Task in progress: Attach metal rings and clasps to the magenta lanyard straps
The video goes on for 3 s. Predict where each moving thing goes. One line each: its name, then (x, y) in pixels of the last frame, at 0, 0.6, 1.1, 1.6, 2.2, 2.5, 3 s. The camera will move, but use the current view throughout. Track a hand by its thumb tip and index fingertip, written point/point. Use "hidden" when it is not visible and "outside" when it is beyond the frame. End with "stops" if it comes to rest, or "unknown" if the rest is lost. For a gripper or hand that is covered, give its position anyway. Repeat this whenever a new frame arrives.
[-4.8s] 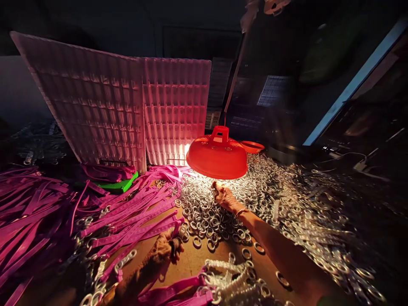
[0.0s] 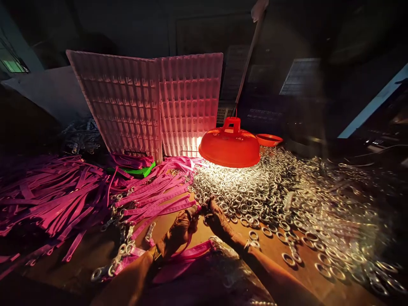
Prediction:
magenta lanyard strap: (189, 234) (185, 240) (167, 263) (150, 282) (150, 276) (148, 282) (150, 286)
silver metal ring clasp: (204, 208) (200, 206) (208, 263) (209, 284) (202, 276) (205, 283) (206, 281)
left hand: (199, 207)/(192, 215) (201, 211)/(195, 219) (212, 260)/(203, 274) (210, 291)/outside (205, 273)/(202, 297) (203, 279)/(204, 294) (208, 286)/(195, 305)
right hand: (205, 208)/(204, 208) (199, 204)/(203, 206) (217, 300)/(212, 273) outside/(205, 297) (214, 305)/(210, 303) (209, 300)/(205, 289) outside

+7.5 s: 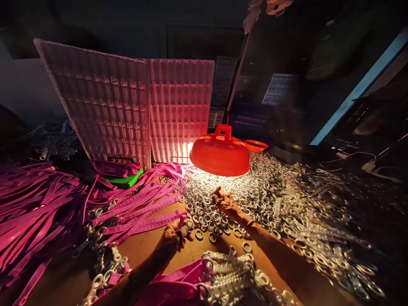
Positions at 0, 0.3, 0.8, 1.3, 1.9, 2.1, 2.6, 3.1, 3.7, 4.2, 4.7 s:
magenta lanyard strap: (178, 228) (176, 234) (173, 238) (172, 245) (175, 239) (175, 239) (174, 240) (173, 249) (171, 259) (156, 293) outside
silver metal ring clasp: (214, 196) (199, 216) (193, 219) (187, 215) (194, 214) (194, 216) (192, 216) (193, 221) (189, 220) (201, 285) (204, 305)
left hand: (192, 223)/(193, 231) (195, 222)/(196, 225) (194, 219)/(193, 227) (187, 220)/(188, 229) (185, 217)/(184, 229) (187, 219)/(183, 230) (186, 216)/(181, 227) (187, 220)/(183, 231) (191, 228)/(186, 236) (204, 286)/(194, 304) outside
right hand: (213, 196)/(215, 200) (200, 217)/(202, 221) (195, 225)/(194, 224) (191, 214)/(192, 218) (195, 212)/(198, 219) (194, 216)/(193, 218) (194, 219)/(190, 215) (196, 218)/(193, 219) (192, 218)/(194, 220) unknown

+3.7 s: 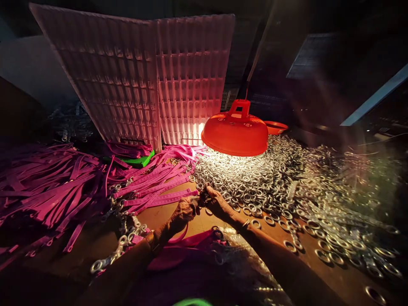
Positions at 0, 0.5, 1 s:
magenta lanyard strap: (184, 228) (173, 251) (157, 260)
silver metal ring clasp: (200, 196) (214, 249) (215, 264)
left hand: (203, 203)/(198, 210) (217, 250)/(208, 263) (217, 275)/(216, 292)

